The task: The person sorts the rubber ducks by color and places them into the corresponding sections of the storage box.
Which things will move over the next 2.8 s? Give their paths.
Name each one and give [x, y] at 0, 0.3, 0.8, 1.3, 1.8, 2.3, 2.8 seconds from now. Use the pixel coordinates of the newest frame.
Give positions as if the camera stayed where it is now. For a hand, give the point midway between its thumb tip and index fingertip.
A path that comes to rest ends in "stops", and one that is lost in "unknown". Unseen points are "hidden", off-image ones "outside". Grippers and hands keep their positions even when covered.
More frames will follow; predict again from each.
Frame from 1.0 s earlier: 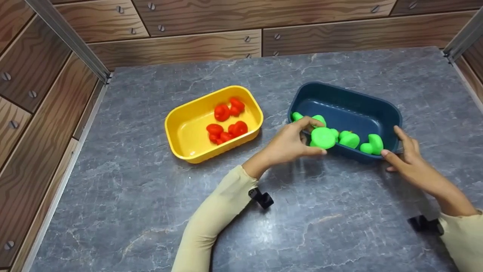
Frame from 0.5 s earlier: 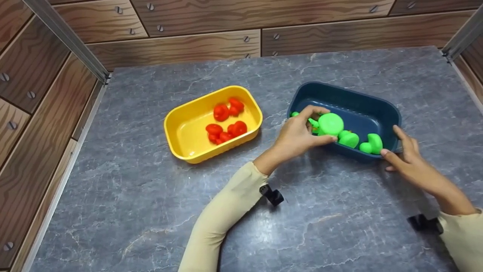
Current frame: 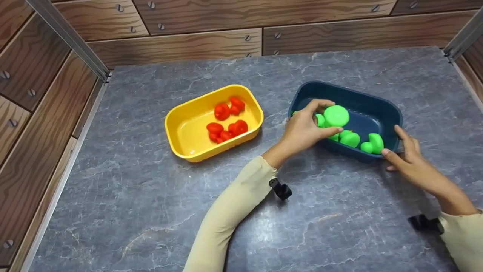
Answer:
green rubber duck: [334, 117] [344, 114] [347, 105] [345, 100] [344, 100] [345, 102] [337, 104]
left hand: [342, 121] [350, 118] [353, 110] [352, 105] [351, 104] [352, 106] [355, 102]

